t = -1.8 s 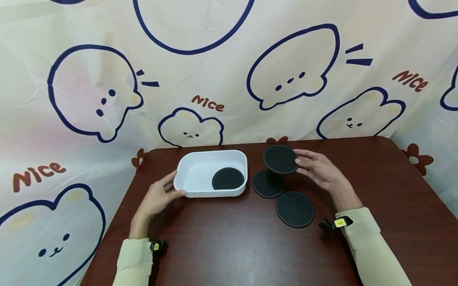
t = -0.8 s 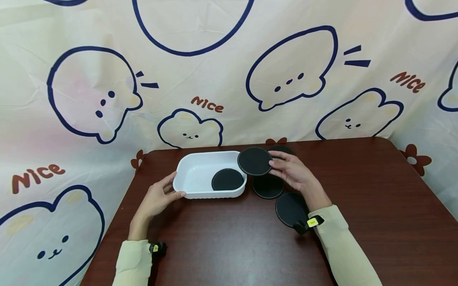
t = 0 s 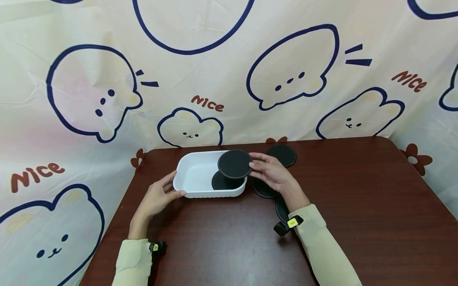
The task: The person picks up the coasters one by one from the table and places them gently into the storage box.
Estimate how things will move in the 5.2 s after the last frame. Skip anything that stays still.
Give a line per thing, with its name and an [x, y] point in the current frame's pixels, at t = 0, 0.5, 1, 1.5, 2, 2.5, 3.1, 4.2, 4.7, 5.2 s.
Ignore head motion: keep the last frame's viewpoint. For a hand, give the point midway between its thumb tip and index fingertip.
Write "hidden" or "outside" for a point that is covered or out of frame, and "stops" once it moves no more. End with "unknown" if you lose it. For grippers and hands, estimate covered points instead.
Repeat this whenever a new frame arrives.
round black coaster: [235, 164] [231, 167] [227, 171] [228, 173] [229, 174] [229, 178] stops
right hand: [245, 158] [240, 162] [234, 162] [232, 164] [231, 164] [242, 162] [257, 167] [289, 177] [293, 188] [292, 201]

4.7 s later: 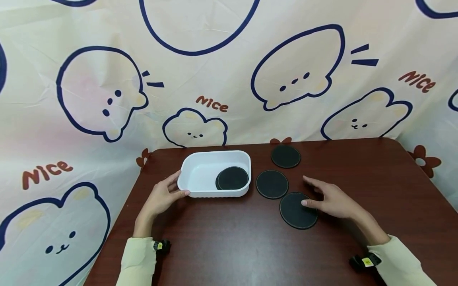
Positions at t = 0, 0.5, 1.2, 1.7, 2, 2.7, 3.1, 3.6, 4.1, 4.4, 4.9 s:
round black coaster: [298, 211] [298, 211] [300, 213] [301, 207] [302, 204] [303, 192] [305, 182] [309, 165] [306, 158] [301, 157] [287, 157]
right hand: [297, 189] [297, 202] [297, 205] [300, 197] [302, 193] [308, 181] [313, 173] [320, 160] [316, 155] [310, 154] [297, 153]

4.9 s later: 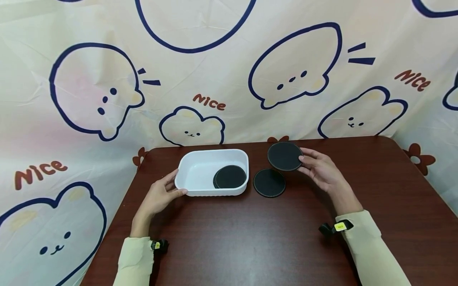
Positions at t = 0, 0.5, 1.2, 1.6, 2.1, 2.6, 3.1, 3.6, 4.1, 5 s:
round black coaster: [285, 156] [274, 156] [254, 156] [246, 157] [232, 162] [234, 165] [230, 168] [230, 170] [231, 172] [231, 175]
right hand: [294, 152] [282, 151] [264, 151] [256, 152] [242, 156] [241, 159] [236, 160] [234, 160] [231, 160] [258, 164]

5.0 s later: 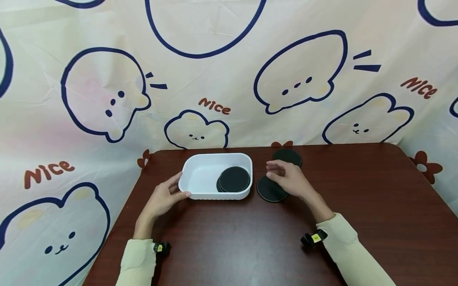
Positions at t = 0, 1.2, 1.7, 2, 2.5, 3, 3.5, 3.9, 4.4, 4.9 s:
round black coaster: [272, 189] [272, 189] [272, 189] [272, 189] [274, 187] [276, 187] [277, 187] [282, 185] [284, 185] [285, 184]
right hand: [262, 169] [281, 171] [274, 176] [271, 182] [271, 183] [273, 182] [277, 182] [281, 179] [285, 176] [289, 176]

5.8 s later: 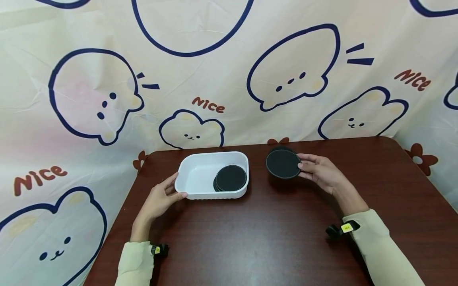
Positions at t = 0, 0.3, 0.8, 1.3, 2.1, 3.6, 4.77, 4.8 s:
round black coaster: [283, 164] [288, 159] [288, 158] [279, 160] [266, 161] [234, 166] [231, 173] [231, 173]
right hand: [293, 159] [298, 156] [297, 155] [288, 156] [275, 157] [243, 162] [235, 164] [234, 164]

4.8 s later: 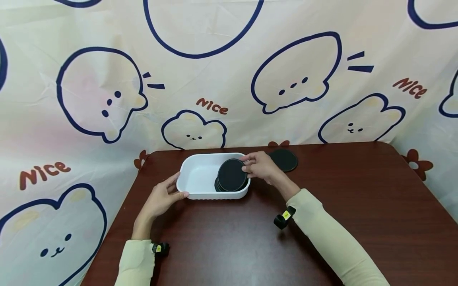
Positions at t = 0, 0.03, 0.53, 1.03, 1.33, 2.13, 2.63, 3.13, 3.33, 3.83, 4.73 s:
right hand: [237, 165] [237, 165] [235, 162] [251, 166] [260, 169] [285, 169] [292, 164] [292, 159] [290, 155] [283, 150] [281, 154]

